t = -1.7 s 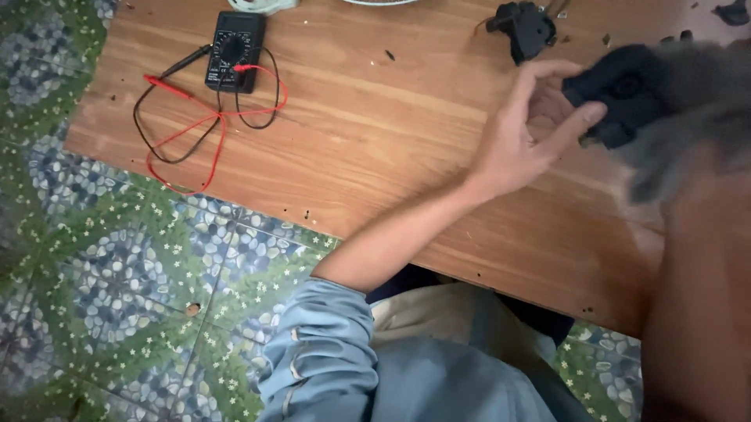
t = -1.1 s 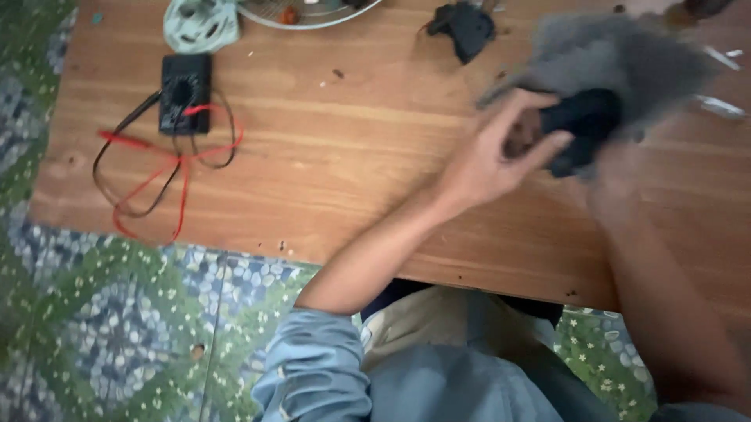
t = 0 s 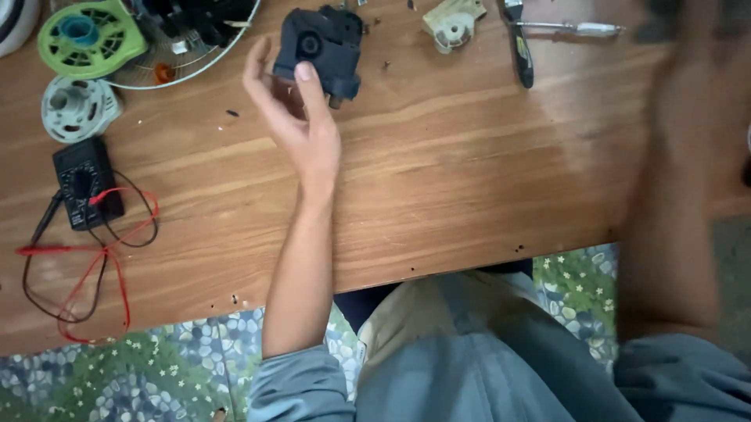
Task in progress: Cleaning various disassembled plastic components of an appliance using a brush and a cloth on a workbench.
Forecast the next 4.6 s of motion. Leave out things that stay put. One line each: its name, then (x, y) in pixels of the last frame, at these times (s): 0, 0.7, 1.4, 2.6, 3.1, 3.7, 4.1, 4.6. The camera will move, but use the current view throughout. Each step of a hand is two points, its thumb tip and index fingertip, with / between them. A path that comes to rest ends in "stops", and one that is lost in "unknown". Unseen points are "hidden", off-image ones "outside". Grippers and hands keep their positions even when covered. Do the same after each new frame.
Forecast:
black plastic gearbox housing: (319, 55) (369, 70) (380, 71) (370, 82) (361, 78) (371, 83) (373, 81) (371, 86)
gray cleaning cloth: (692, 19) (552, 155) stops
paintbrush with black and yellow handle: (514, 21) (514, 21) hidden (474, 20) (486, 34) (469, 39) (468, 59) (456, 60)
left hand: (311, 74)/(269, 42) (357, 79)/(334, 48) (364, 96)/(348, 80) (358, 104)/(345, 95) (357, 103)/(346, 95) (364, 106)/(351, 95) stops
right hand: (709, 10)/(685, 5) (529, 72)/(560, 54) outside (539, 31)/(536, 21) (556, 30)/(552, 19) (538, 44)/(531, 28) (522, 52)/(526, 37) (512, 63)/(512, 52)

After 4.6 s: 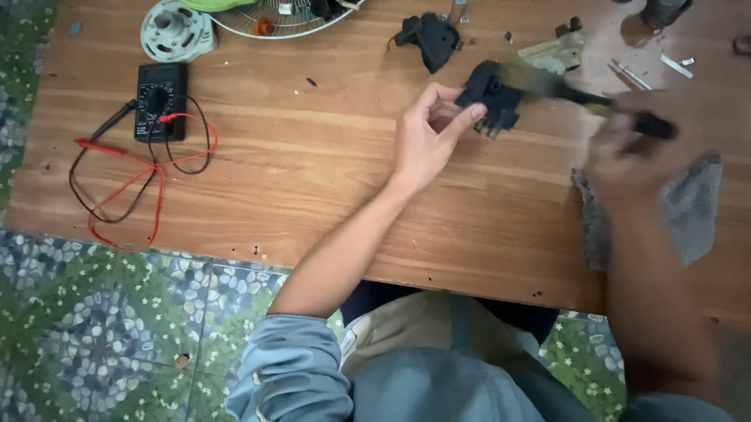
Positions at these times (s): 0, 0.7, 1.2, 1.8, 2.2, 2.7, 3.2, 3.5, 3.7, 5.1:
black plastic gearbox housing: (493, 97) (493, 94) (488, 85) (488, 81) (487, 82) (482, 92) (496, 110) (476, 120) (473, 122) (447, 117)
paintbrush with black and yellow handle: (583, 100) (606, 117) (593, 101) (636, 87) (651, 72) (631, 83) (622, 91) (616, 84) (610, 100) (563, 150)
left hand: (482, 116)/(470, 103) (489, 120)/(476, 102) (474, 107)/(457, 94) (467, 99)/(456, 90) (455, 93)/(457, 83) (444, 91)/(458, 77) (469, 108)/(465, 85) (458, 99)/(470, 90) (455, 99)/(471, 91) (429, 95)/(453, 75)
right hand: (632, 119)/(637, 110) (655, 130)/(662, 119) (653, 105)/(666, 93) (695, 98)/(691, 90) (718, 82)/(704, 66) (698, 81)/(680, 68) (691, 87)/(700, 62) (678, 94)/(682, 78) (667, 104)/(672, 88) (617, 131)/(617, 123)

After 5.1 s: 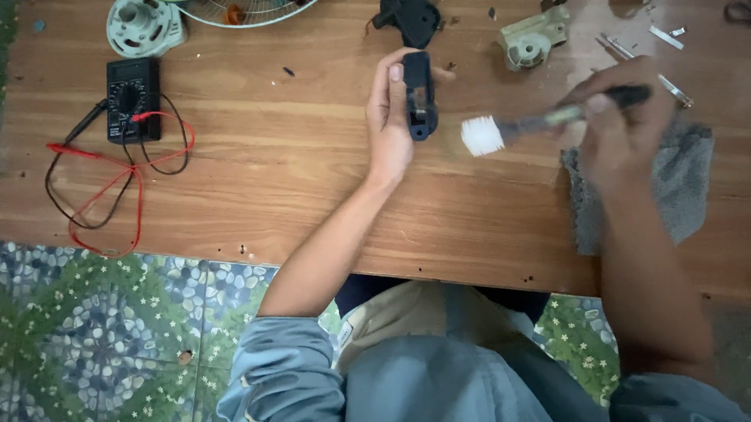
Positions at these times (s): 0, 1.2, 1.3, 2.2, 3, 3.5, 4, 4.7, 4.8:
black plastic gearbox housing: (419, 95) (457, 79) (465, 82) (465, 99) (469, 101) (478, 95) (469, 71) stops
paintbrush with black and yellow handle: (542, 122) (586, 88) (595, 91) (616, 80) (607, 69) (613, 52) (595, 68) (608, 77) (608, 61)
left hand: (398, 72)/(421, 49) (440, 85)/(432, 50) (453, 90)/(441, 53) (478, 110)/(465, 63) (481, 110)/(452, 46) (476, 103)/(450, 45) (459, 88)/(444, 46) (448, 85)/(442, 51) (447, 85)/(441, 50)
right hand: (597, 97)/(596, 88) (650, 68)/(655, 65) (668, 70)/(679, 64) (687, 65)/(697, 54) (695, 47)/(688, 38) (687, 43)/(686, 33) (676, 54)/(663, 41) (693, 57)/(678, 61) (680, 53)/(678, 49)

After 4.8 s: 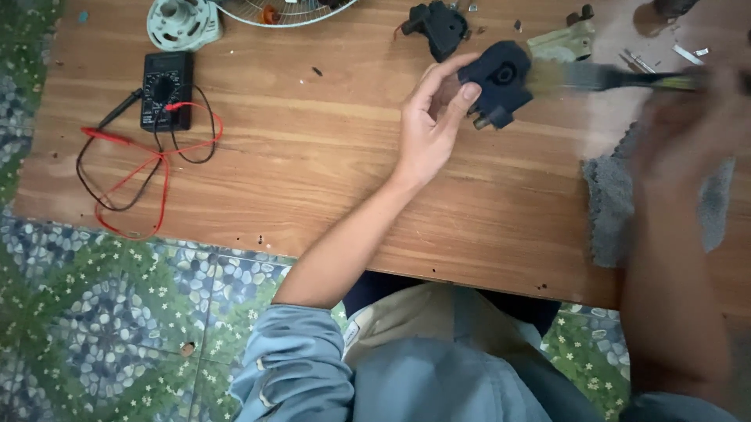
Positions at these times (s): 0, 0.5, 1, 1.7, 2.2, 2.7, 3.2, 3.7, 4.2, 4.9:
black plastic gearbox housing: (498, 83) (489, 67) (500, 59) (507, 74) (493, 79) (482, 91) (472, 65) (489, 84) (496, 87) (511, 95)
paintbrush with black and yellow handle: (636, 80) (641, 69) (649, 61) (639, 74) (651, 79) (627, 75) (641, 69) (611, 101) (614, 120) (668, 92)
left hand: (477, 91)/(473, 57) (467, 86)/(456, 50) (476, 86)/(464, 47) (482, 91)/(468, 57) (465, 96)/(466, 68) (456, 111)/(465, 55) (475, 103)/(446, 46) (488, 98)/(482, 64) (491, 103)/(481, 76) (491, 111)/(494, 82)
right hand: (709, 75)/(708, 72) (679, 98)/(671, 125) (726, 67)/(733, 62) (690, 88)/(714, 70) (726, 82)/(732, 71) (716, 72)/(712, 61) (693, 80)/(706, 70) (665, 99)/(666, 88) (664, 106)/(657, 101) (732, 95)/(734, 86)

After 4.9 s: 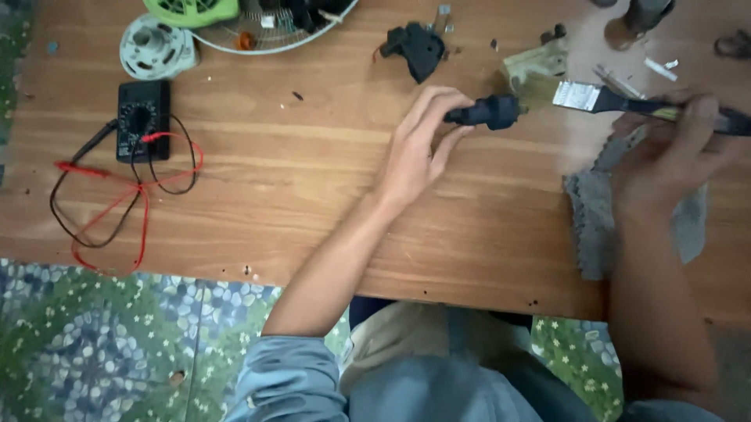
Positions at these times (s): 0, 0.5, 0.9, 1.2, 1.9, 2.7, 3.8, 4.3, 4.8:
black plastic gearbox housing: (487, 113) (475, 101) (476, 96) (475, 106) (478, 101) (472, 90) (491, 110) (496, 120) (502, 125)
paintbrush with black and yellow handle: (636, 105) (611, 103) (621, 110) (612, 115) (621, 92) (629, 88) (601, 95) (612, 86) (608, 94)
left hand: (469, 128)/(470, 102) (462, 121)/(460, 92) (462, 120)/(458, 88) (460, 117)/(457, 84) (460, 119)/(461, 82) (453, 117)/(461, 106) (464, 128)/(481, 124) (467, 133)/(485, 129) (464, 133)/(489, 127)
right hand: (696, 107)/(697, 98) (668, 106)/(652, 103) (682, 102)/(683, 97) (664, 99)/(661, 95) (693, 91)/(688, 83) (690, 84)/(675, 80) (654, 83)/(650, 78) (662, 77)/(659, 74) (667, 80)/(661, 78)

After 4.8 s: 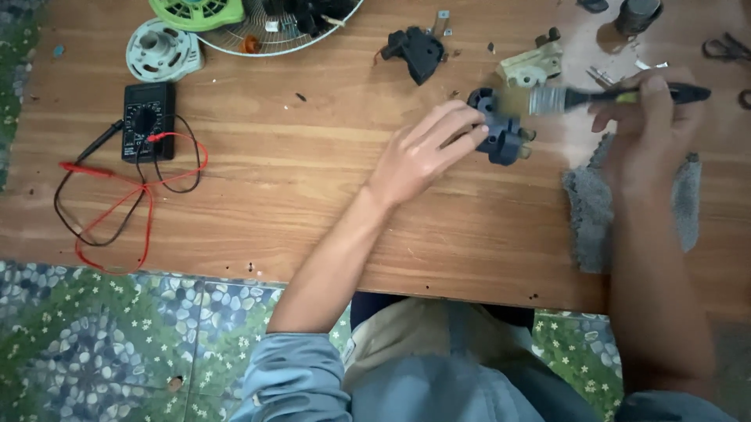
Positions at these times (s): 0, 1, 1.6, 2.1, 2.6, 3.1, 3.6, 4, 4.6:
black plastic gearbox housing: (498, 127) (477, 88) (471, 93) (466, 98) (467, 90) (462, 92) (466, 102) (470, 102) (465, 94)
paintbrush with black and yellow handle: (598, 97) (610, 83) (615, 100) (586, 111) (614, 105) (568, 102) (576, 106) (617, 94) (611, 86)
left hand: (461, 134)/(485, 128) (461, 118)/(446, 105) (452, 114)/(445, 84) (451, 117)/(446, 84) (449, 114)/(437, 83) (454, 113)/(433, 110) (463, 122)/(452, 103) (455, 118)/(456, 92) (449, 112)/(443, 85)
right hand: (653, 84)/(648, 82) (661, 79)/(659, 77) (664, 88)/(662, 85) (632, 94)/(635, 92) (659, 96)/(663, 93) (607, 109)/(599, 98) (617, 108)/(619, 99) (665, 95)/(662, 89) (659, 89)/(641, 83)

